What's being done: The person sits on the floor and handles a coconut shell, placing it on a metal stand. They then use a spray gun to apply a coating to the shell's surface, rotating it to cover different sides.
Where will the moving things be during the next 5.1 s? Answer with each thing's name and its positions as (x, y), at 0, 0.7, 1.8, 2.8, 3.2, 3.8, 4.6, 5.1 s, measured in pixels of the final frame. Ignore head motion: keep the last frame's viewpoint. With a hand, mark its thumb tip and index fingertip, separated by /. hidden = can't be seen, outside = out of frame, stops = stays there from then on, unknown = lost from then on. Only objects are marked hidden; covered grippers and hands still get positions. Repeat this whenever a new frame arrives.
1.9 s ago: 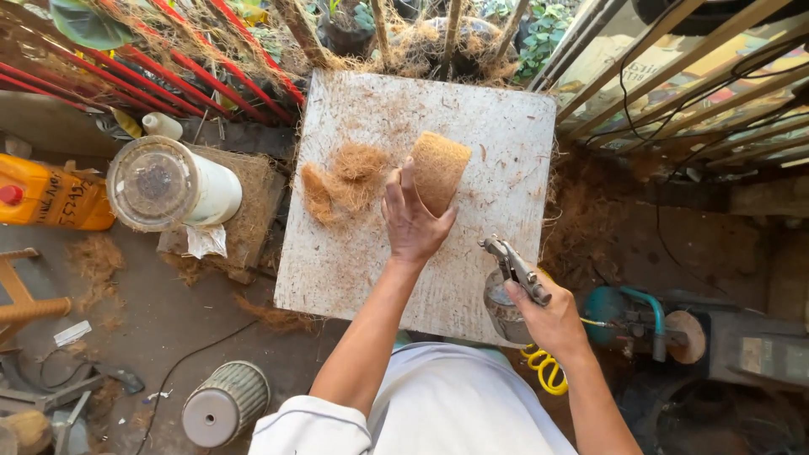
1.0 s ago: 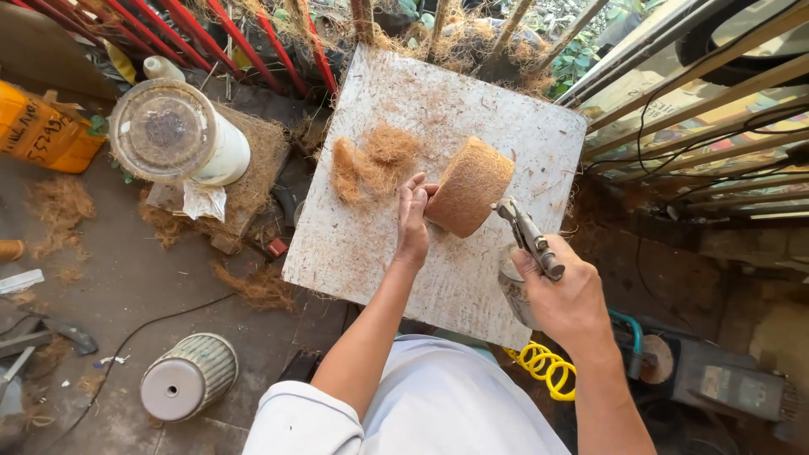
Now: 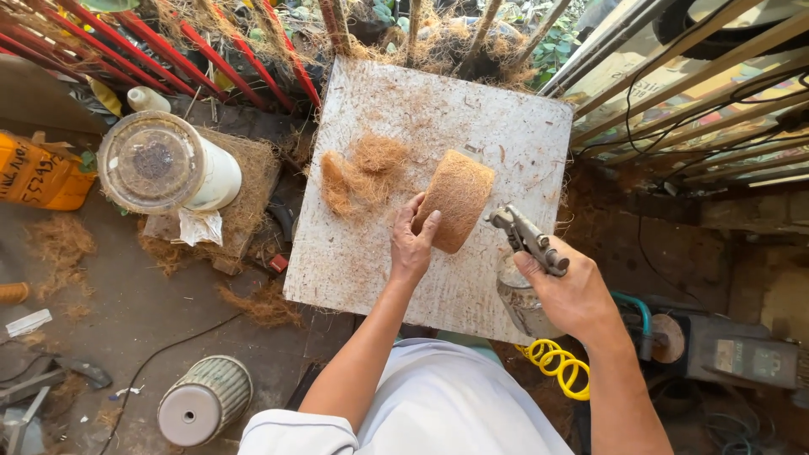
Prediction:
brown fibrous coconut shell: (455, 201) (454, 206) (477, 169) (463, 180) stops
metal spray gun with yellow hose: (528, 257) (540, 249) (591, 259) (516, 256) (497, 259) (520, 245) (549, 237) (545, 239)
left hand: (443, 215)/(429, 197) (439, 221)/(428, 197) (486, 200)/(463, 145) (405, 184)/(410, 167) (396, 180)/(415, 168) (445, 198)/(433, 173) (446, 207)/(439, 181) (447, 196)/(443, 172)
right hand: (518, 256)/(533, 276) (528, 245)/(548, 268) (586, 252)/(589, 273) (508, 262)/(519, 265) (486, 262)/(498, 270) (509, 239)/(526, 261) (540, 229)/(554, 254) (537, 237)/(538, 240)

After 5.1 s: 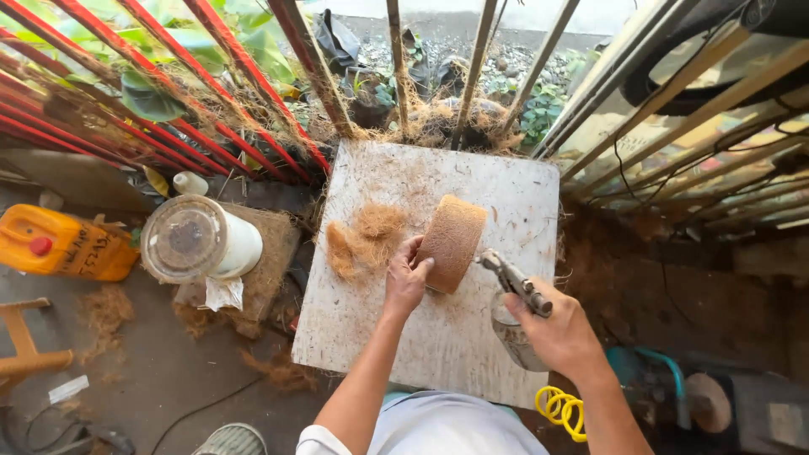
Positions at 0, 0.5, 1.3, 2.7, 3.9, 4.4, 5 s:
metal spray gun with yellow hose: (516, 298) (545, 294) (621, 311) (757, 355) (697, 414) (599, 403) (600, 421)
left hand: (431, 260)/(426, 238) (437, 244)/(424, 228) (435, 251)/(413, 233) (757, 357)/(766, 355) (674, 391)/(681, 384) (561, 368)/(581, 364) (559, 396)/(586, 385)
right hand: (505, 297)/(512, 299) (540, 289)/(546, 276) (655, 327)/(634, 304) (789, 390)/(786, 390) (726, 450)/(687, 420) (624, 450)/(603, 416) (621, 453)/(600, 428)

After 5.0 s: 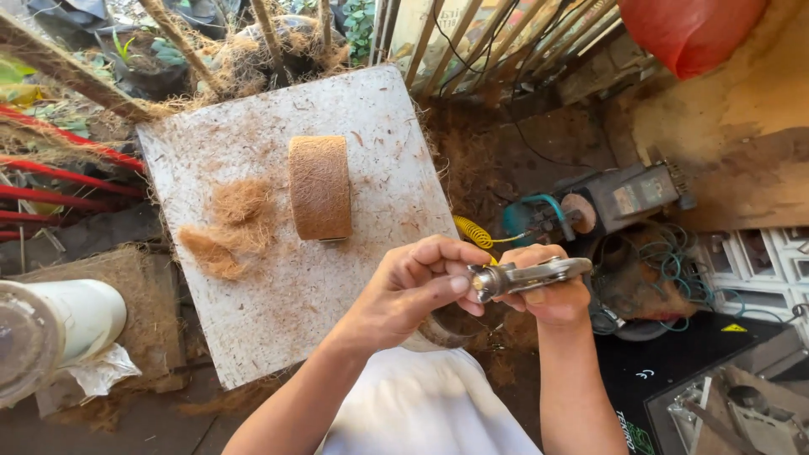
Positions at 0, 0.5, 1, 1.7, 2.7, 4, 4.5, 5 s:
metal spray gun with yellow hose: (506, 283) (507, 269) (495, 266) (466, 244) (374, 262) (368, 244) (401, 224) (411, 187)
left hand: (464, 282)/(483, 260) (464, 276)/(466, 265) (452, 266)/(453, 264) (403, 278)/(382, 246) (253, 232)/(265, 219) (250, 241)/(263, 222) (348, 213)/(282, 172) (353, 227)/(295, 185)
right hand: (530, 298)/(509, 288) (536, 293)/(511, 266) (526, 293)/(498, 260) (508, 266)/(480, 252) (363, 261)/(384, 266) (351, 239)/(380, 250) (389, 207)/(403, 234) (398, 184)/(424, 204)

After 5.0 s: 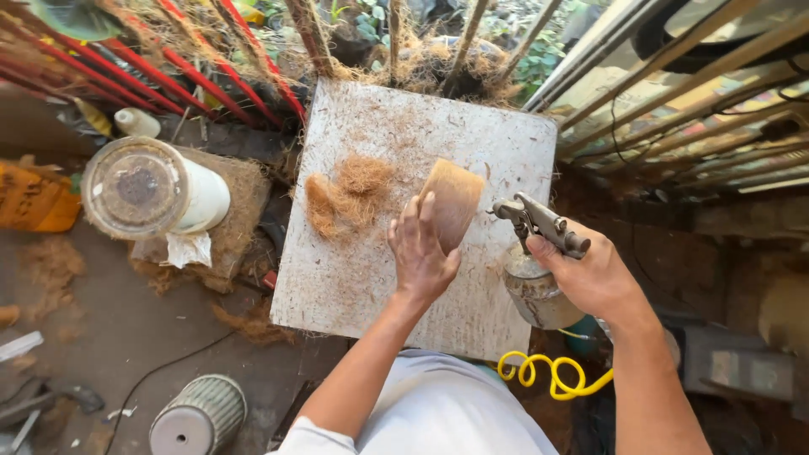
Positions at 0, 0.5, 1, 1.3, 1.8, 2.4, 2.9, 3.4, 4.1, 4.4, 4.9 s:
brown fibrous coconut shell: (451, 202) (446, 210) (447, 209) (447, 206) (452, 188) (451, 207) (448, 212) (449, 210) (453, 187) (458, 182) (439, 211)
metal spray gun with yellow hose: (540, 249) (559, 247) (574, 243) (632, 229) (658, 256) (615, 253) (576, 217) (565, 210) (620, 238) (624, 249) (594, 261)
left hand: (454, 250)/(431, 191) (453, 262)/(428, 208) (456, 263)/(430, 207) (464, 253)/(432, 201) (479, 203)/(449, 141) (471, 237)/(440, 179) (464, 249)/(432, 190) (464, 245)/(432, 186) (467, 216)/(438, 157) (476, 213)/(442, 178) (465, 250)/(409, 216)
right hand: (530, 242)/(543, 270) (549, 244)/(571, 270) (570, 238)/(577, 253) (632, 225)/(631, 239) (671, 272)/(653, 245) (617, 260)/(599, 244) (564, 216)/(573, 234) (551, 213)/(571, 225) (617, 227)/(622, 253) (619, 239)/(620, 265) (600, 271)/(583, 254)

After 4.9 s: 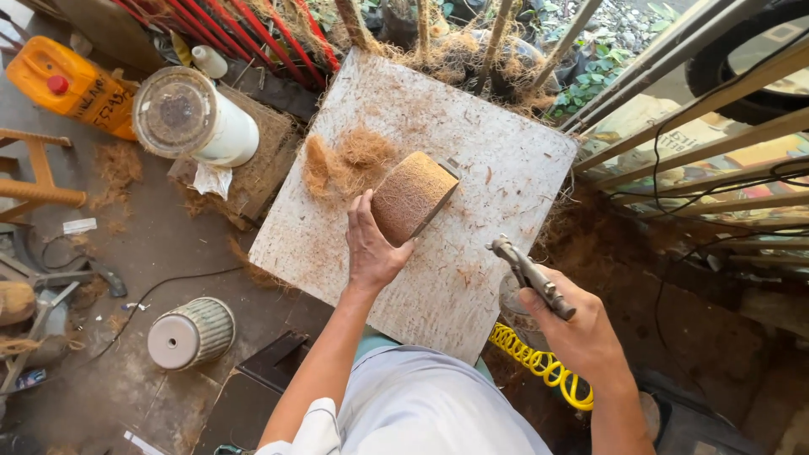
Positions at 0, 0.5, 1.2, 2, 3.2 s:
brown fibrous coconut shell: (412, 197) (401, 210) (390, 217) (391, 214) (407, 196)
metal spray gun with yellow hose: (526, 282) (460, 269) (456, 247) (499, 279) (497, 285)
left hand: (421, 240)/(369, 191) (404, 258)/(356, 213) (395, 267)/(341, 216) (401, 255)/(365, 198) (417, 233)/(370, 187)
right hand: (524, 293)/(521, 273) (449, 282)/(460, 285) (445, 241)/(467, 270) (495, 271)/(496, 296) (493, 283)/(493, 280)

